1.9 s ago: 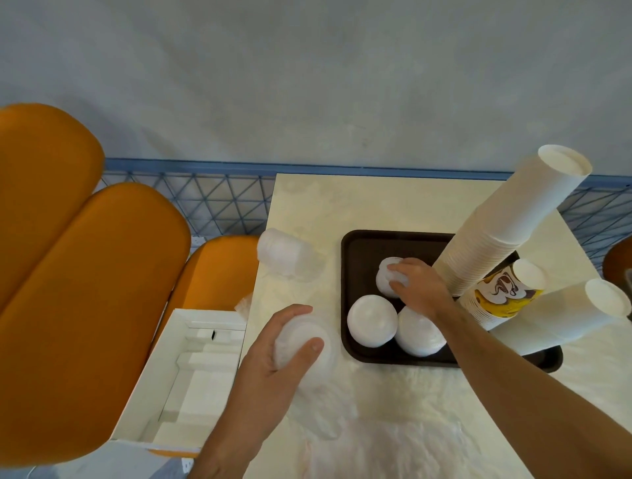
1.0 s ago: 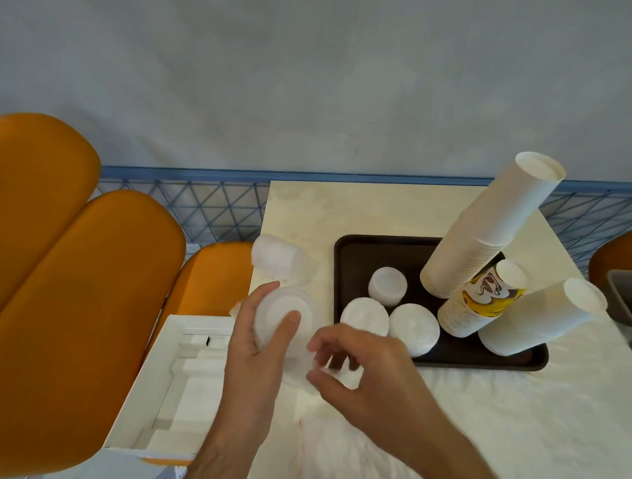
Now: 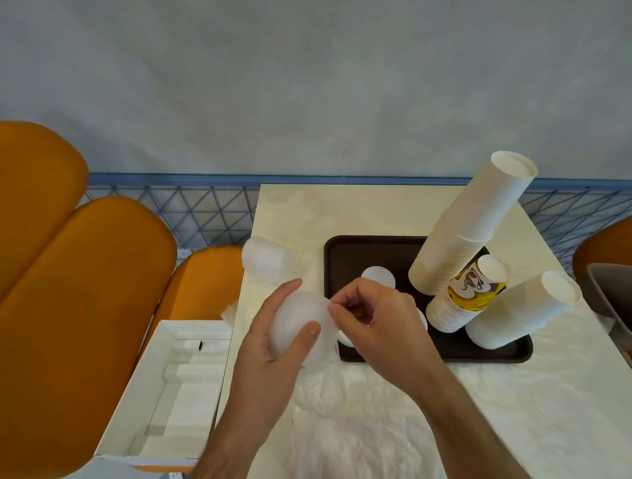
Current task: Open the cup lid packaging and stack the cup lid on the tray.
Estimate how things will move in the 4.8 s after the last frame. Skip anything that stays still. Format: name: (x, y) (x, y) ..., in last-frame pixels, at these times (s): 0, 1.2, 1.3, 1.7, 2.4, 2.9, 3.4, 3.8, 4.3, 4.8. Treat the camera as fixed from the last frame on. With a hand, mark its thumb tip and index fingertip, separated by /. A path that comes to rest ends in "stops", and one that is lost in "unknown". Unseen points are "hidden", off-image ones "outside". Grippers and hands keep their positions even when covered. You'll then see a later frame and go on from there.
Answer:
clear plastic bag: (316, 373) (299, 373) (300, 375) (301, 378) (300, 383) (298, 371) (311, 371) stops
short stack of translucent lids: (301, 325) (287, 327) (288, 327) (288, 329) (287, 334) (282, 327) (299, 325) (303, 325) (309, 322) (299, 324)
translucent cup lid: hidden hidden hidden hidden hidden hidden hidden hidden (315, 319) (349, 279)
left hand: (315, 320)/(298, 279) (301, 321)/(288, 292) (301, 321)/(288, 291) (303, 323)/(290, 294) (300, 326)/(284, 295) (301, 324)/(264, 279) (320, 327)/(302, 289) (322, 327)/(308, 288) (324, 320)/(311, 279) (315, 318)/(303, 289)
right hand: (332, 304)/(330, 305) (377, 289)/(371, 271) (374, 294)/(372, 276) (378, 287)/(382, 289) (379, 295)/(396, 291) (369, 271)/(367, 264) (323, 311)/(322, 305) (331, 305)/(330, 303) (334, 303)/(338, 301) (357, 277)/(351, 279)

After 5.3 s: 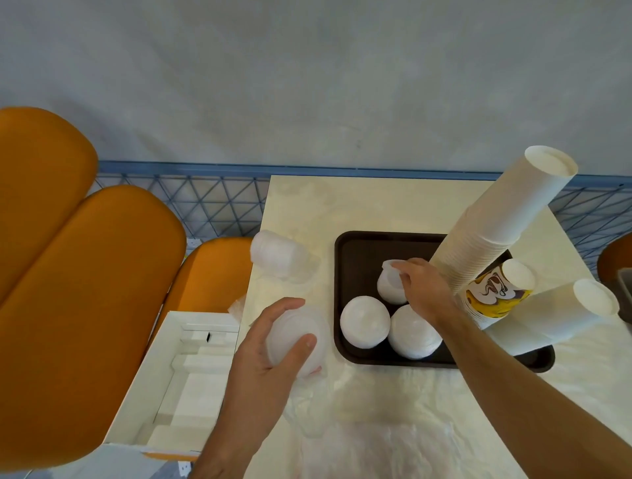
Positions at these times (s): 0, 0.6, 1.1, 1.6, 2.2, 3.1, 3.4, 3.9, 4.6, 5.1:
clear plastic bag: (310, 389) (311, 390) (310, 384) (322, 389) (321, 390) (302, 375) (303, 376) (298, 353) (321, 384) (320, 389)
short stack of translucent lids: (297, 339) (299, 340) (297, 333) (311, 341) (311, 342) (295, 335) (295, 334) (295, 334) (314, 346) (304, 342)
translucent cup lid: (396, 271) (396, 283) hidden hidden hidden hidden hidden hidden hidden hidden
translucent cup lid: hidden hidden hidden hidden (325, 331) (393, 277) (391, 280) hidden hidden hidden
left hand: (313, 333)/(300, 303) (315, 333)/(302, 301) (318, 328)/(286, 283) (334, 337)/(326, 304) (333, 340)/(317, 307) (313, 336)/(297, 305) (316, 334)/(297, 303) (318, 341)/(301, 315) (335, 347)/(330, 313) (322, 340)/(315, 310)
right hand: (405, 273)/(393, 261) (392, 295)/(407, 295) (379, 270)/(376, 266) (337, 323)/(336, 317) (338, 321)/(343, 305) (388, 289)/(390, 270) (389, 294)/(398, 288) (362, 297)/(357, 286) (344, 322)/(343, 320) (363, 304)/(355, 298)

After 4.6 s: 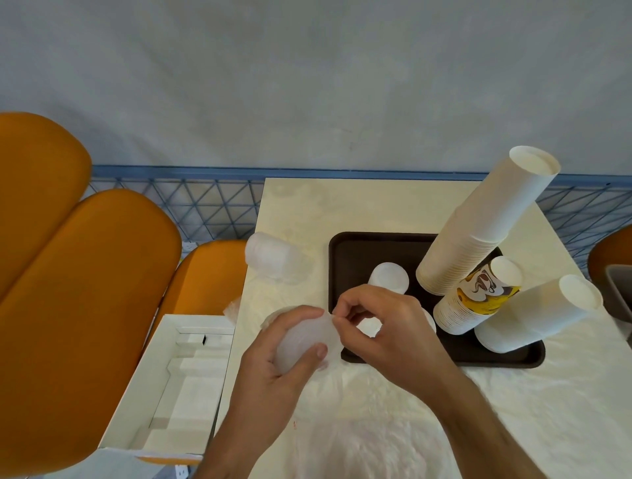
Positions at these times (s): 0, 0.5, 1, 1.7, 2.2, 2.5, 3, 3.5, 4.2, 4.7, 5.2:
short stack of translucent lids: (305, 343) (296, 340) (289, 341) (286, 342) (289, 337) (300, 335) (298, 335) (283, 334) (285, 333) (285, 333) (310, 331)
translucent cup lid: hidden (351, 307) (387, 269) (388, 281) hidden hidden hidden hidden hidden hidden hidden
translucent cup lid: hidden hidden hidden hidden hidden hidden (310, 341) (391, 247) (393, 279) (393, 277) hidden
left hand: (326, 344)/(321, 311) (314, 337)/(306, 308) (304, 335)/(297, 303) (302, 337)/(293, 307) (301, 336)/(290, 298) (312, 330)/(298, 298) (327, 345)/(301, 298) (291, 329)/(285, 301) (292, 329)/(287, 300) (294, 332)/(286, 298) (317, 331)/(307, 312)
right hand: (336, 320)/(334, 317) (354, 302)/(346, 296) (395, 271)/(385, 260) (384, 291)/(398, 296) (364, 275)/(361, 271) (323, 318)/(312, 301) (309, 347)/(309, 318) (400, 253)/(388, 242) (385, 294)/(396, 283) (382, 280)/(392, 278) (322, 328)/(320, 304)

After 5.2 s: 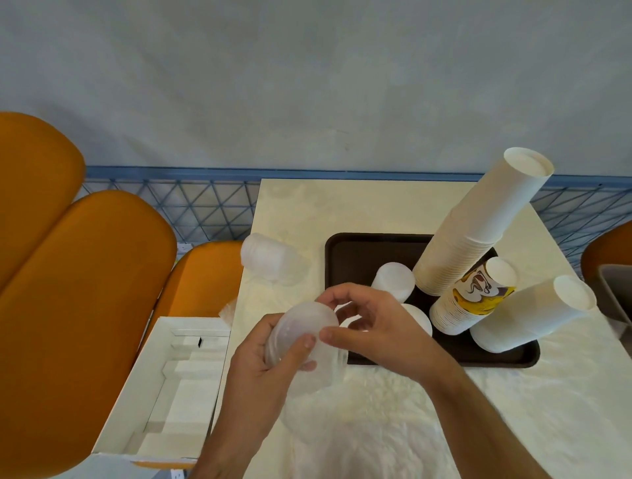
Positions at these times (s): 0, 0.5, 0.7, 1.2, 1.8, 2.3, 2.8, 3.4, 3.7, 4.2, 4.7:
clear plastic bag: (314, 385) (310, 392) (309, 392) (298, 383) (300, 383) (295, 384) (303, 364) (322, 354) (356, 363) (451, 430) (550, 436)
short stack of translucent lids: (306, 334) (322, 321) (332, 315) (393, 265) (398, 271) hidden hidden hidden hidden hidden hidden
stack of small translucent lids: (393, 281) (393, 281) (393, 281) (393, 281) (390, 278) (385, 247) (390, 245) stops
left hand: (313, 334)/(303, 314) (315, 338)/(310, 322) (314, 339)/(311, 321) (294, 339)/(298, 327) (294, 338)/(298, 327) (287, 340)/(292, 328) (292, 333)/(283, 299) (305, 344)/(311, 340) (355, 374)/(345, 371) (353, 341)/(376, 355) (505, 390)/(496, 394)
right hand: (318, 330)/(316, 306) (325, 324)/(321, 297) (334, 318)/(320, 305) (407, 271)/(395, 258) (394, 285)/(397, 269) (398, 272)/(394, 241) (348, 302)/(339, 295) (342, 345)/(341, 335) (373, 365)/(381, 361) (524, 395)/(518, 406) outside/(599, 369)

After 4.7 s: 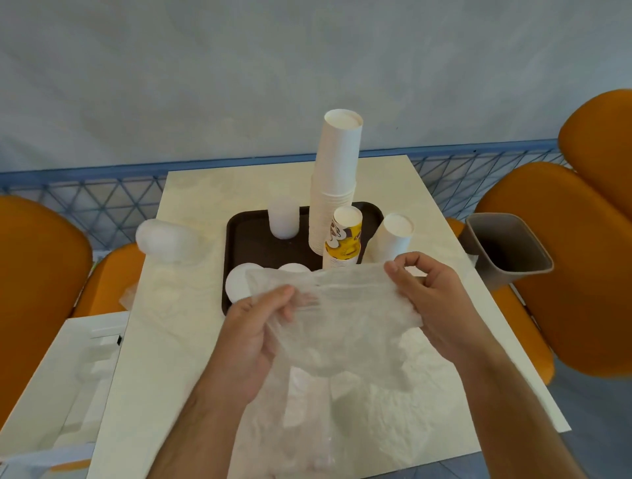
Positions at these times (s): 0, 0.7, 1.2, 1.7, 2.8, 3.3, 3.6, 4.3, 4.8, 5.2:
clear plastic bag: (338, 321) (338, 305) (350, 299) (358, 300) (354, 322) (335, 312) (352, 307) (369, 324) (404, 349) (392, 368)
left hand: (293, 288)/(304, 300) (307, 291)/(328, 310) (361, 370)/(360, 301) (338, 354)/(330, 335) (308, 285)/(307, 273) (299, 282)/(296, 268) (312, 315)/(276, 252) (324, 365)/(322, 270) (378, 398)/(355, 304) (377, 372)/(357, 318)
right hand: (390, 262)/(384, 269) (423, 274)/(422, 271) (406, 323)/(412, 245) (424, 292)/(416, 256) (420, 300)/(417, 296) (407, 307)/(404, 293) (417, 319)/(423, 260) (438, 362)/(431, 279) (459, 352)/(470, 295) (416, 379)/(411, 343)

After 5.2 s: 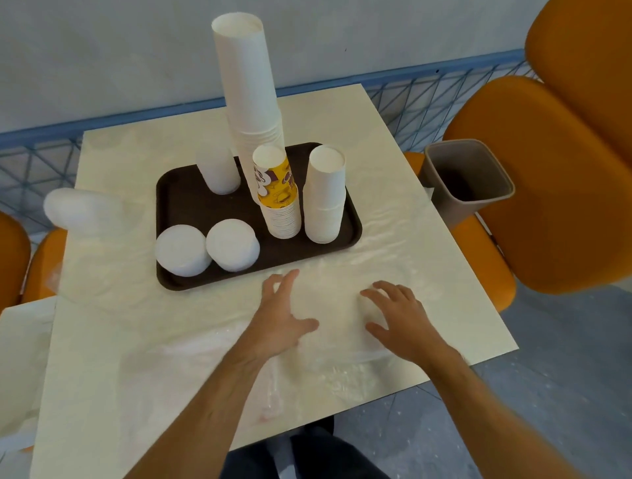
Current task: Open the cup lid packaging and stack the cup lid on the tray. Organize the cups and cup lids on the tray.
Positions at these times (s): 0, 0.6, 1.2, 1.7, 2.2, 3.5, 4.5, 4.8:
clear plastic bag: (346, 314) (360, 321) (359, 312) stops
bagged stack of translucent lids: (82, 211) (82, 211) (82, 211) (82, 211) (76, 204) (19, 203) (180, 154) (136, 162)
left hand: (320, 321)/(299, 269) (330, 363)/(344, 288) (342, 323)/(333, 271) (169, 275)/(169, 260) (101, 211)/(51, 183) outside (97, 190)/(107, 210) (32, 163)/(88, 167)
right hand: (366, 321)/(362, 287) (384, 349)/(362, 279) (362, 329)/(355, 268) (228, 286)/(212, 262) (128, 290)/(117, 266) outside/(28, 206) (199, 123)/(158, 128) (144, 151)/(121, 138)

